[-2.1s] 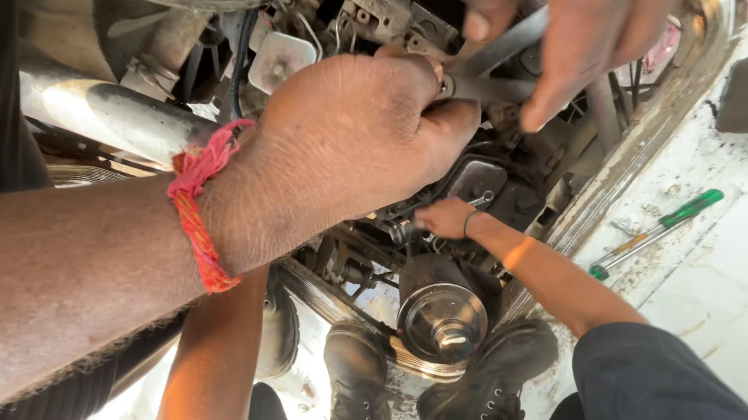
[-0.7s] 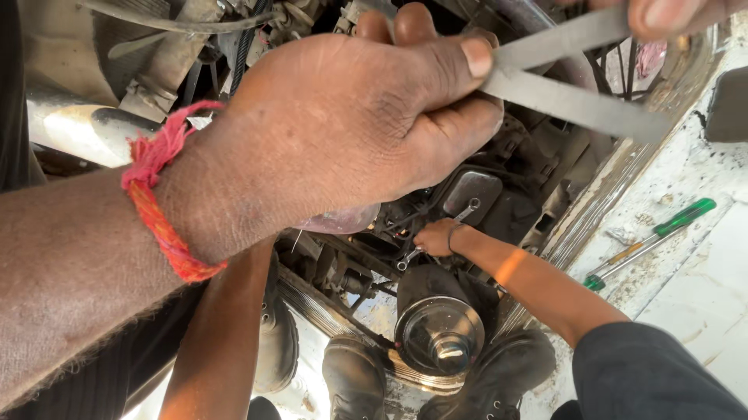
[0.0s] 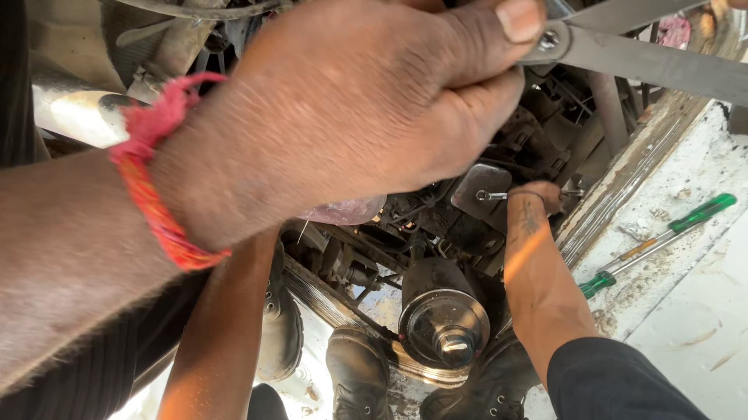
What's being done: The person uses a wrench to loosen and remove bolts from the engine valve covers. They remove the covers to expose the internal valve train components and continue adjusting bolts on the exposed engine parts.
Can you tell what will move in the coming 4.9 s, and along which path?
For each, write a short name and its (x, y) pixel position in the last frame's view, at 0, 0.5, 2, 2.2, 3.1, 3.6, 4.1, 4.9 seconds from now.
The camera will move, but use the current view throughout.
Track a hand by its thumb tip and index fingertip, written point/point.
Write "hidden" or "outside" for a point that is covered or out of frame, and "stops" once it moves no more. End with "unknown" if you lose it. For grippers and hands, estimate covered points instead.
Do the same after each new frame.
silver ring wrench: (528, 195) (439, 220) (447, 230) (446, 203) (451, 169) (521, 147) (531, 197) (446, 189)
left hand: (514, 79)/(514, 40) (310, 148)/(305, 136) (313, 156)/(310, 140) stops
right hand: (549, 185)/(549, 179) (423, 230)/(422, 230) (442, 231)/(437, 230) (445, 201)/(443, 201) (458, 171)/(452, 176) (519, 149)/(509, 151) (537, 185)/(533, 182) (448, 194)/(446, 194)

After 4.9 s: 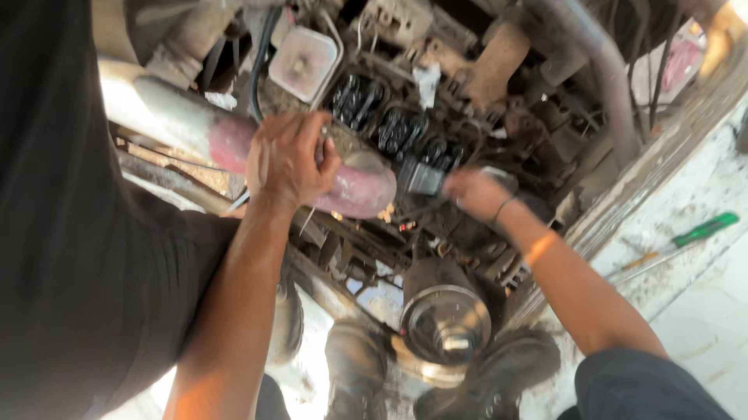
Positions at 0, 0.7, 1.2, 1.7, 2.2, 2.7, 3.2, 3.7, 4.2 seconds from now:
silver ring wrench: (450, 184) (519, 149) (517, 146) (531, 194) (461, 167) (538, 198) (441, 209) (531, 188) (451, 162)
right hand: (452, 189)/(449, 189) (509, 152)/(505, 145) (518, 149)/(515, 145) (540, 178)/(541, 173) (452, 193)/(450, 195) (553, 188)/(544, 190) (441, 212)/(438, 211) (539, 179)/(536, 174) (450, 172)/(448, 171)

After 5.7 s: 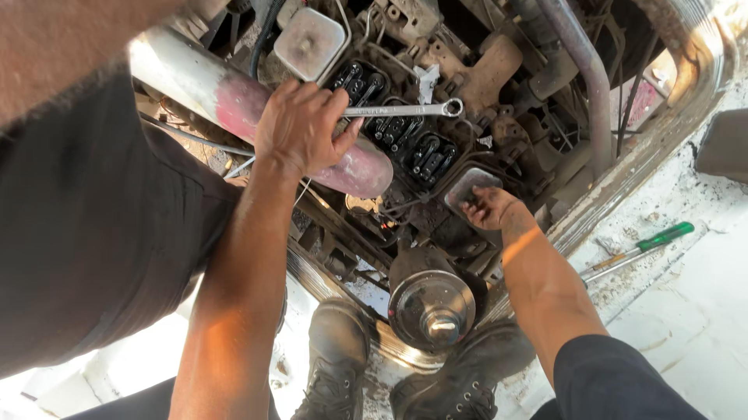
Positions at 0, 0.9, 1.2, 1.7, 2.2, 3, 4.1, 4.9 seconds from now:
right hand: (474, 193)/(467, 209) (466, 206)/(464, 214) (470, 210)/(479, 211) (474, 195)/(471, 208) (471, 207)/(483, 197) (466, 200)/(483, 202) (454, 196)/(497, 180) (465, 174)/(512, 175)

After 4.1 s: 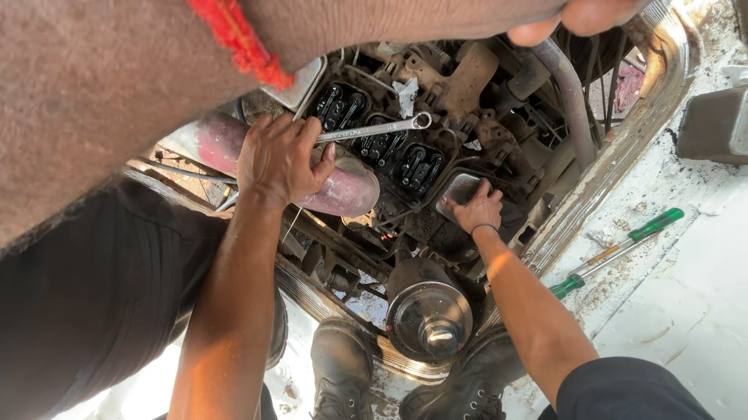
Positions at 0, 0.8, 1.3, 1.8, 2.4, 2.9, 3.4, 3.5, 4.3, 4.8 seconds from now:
square metal valve cover: (463, 196) (468, 191) (471, 194) (470, 196) (474, 202) (466, 204) (637, 95) (747, 64) outside outside
right hand: (445, 202)/(487, 182) (455, 179)/(502, 175) (453, 184)/(506, 173) (456, 183)/(508, 174) (458, 188)/(512, 181) (450, 188)/(508, 174) (663, 70)/(744, 51) outside (629, 127)/(662, 113) (520, 239)/(533, 219)

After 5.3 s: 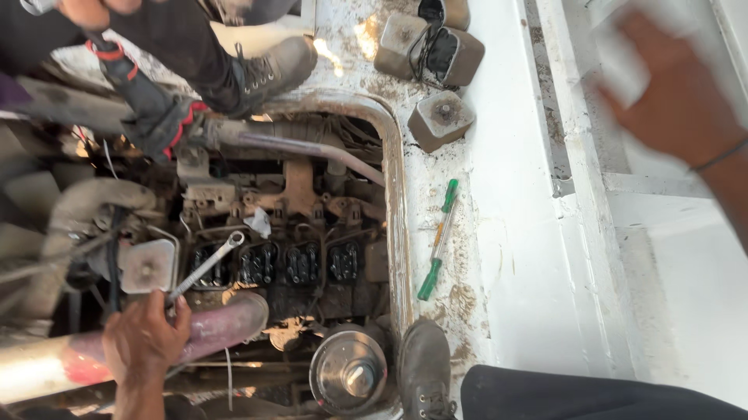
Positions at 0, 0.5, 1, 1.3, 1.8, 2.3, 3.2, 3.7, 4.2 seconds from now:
silver ring wrench: (201, 270) (202, 272) (261, 266) (324, 242) (385, 239) (382, 248) (336, 219) (308, 200) (382, 192)
left hand: (182, 301)/(162, 313) (189, 297)/(172, 309) (252, 289)/(241, 298) (316, 277)/(306, 279) (381, 290)/(381, 284) (378, 308)/(384, 285) (200, 302)/(186, 316) (210, 305)/(194, 310) (217, 304)/(203, 307)
right hand: (599, 90)/(621, 40) (601, 98)/(600, 117) (531, 163)/(543, 169) (454, 220)/(467, 216) (390, 239)/(393, 255) (388, 231)/(387, 248) (319, 216)/(306, 211) (285, 210)/(286, 211) (378, 170)/(371, 186)

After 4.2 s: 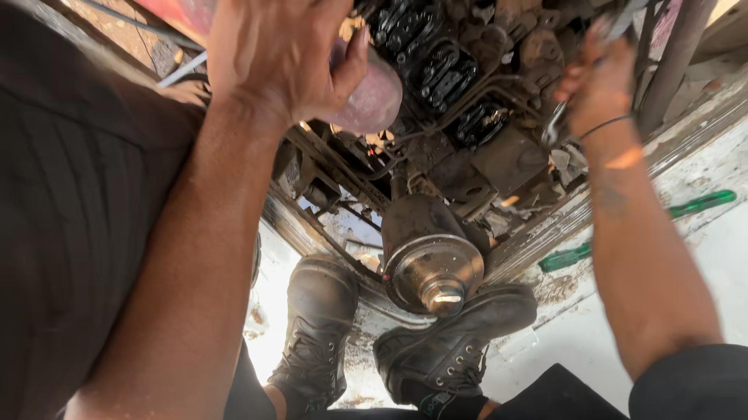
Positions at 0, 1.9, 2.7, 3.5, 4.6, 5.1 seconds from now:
silver ring wrench: (588, 72) (535, 95) (535, 83) (527, 102) (470, 156) (528, 113)
right hand: (626, 41)/(589, 49) (550, 83)/(535, 93) (555, 43)/(535, 56) (541, 37)/(531, 56) (444, 153)/(452, 152) (544, 92)/(539, 95)

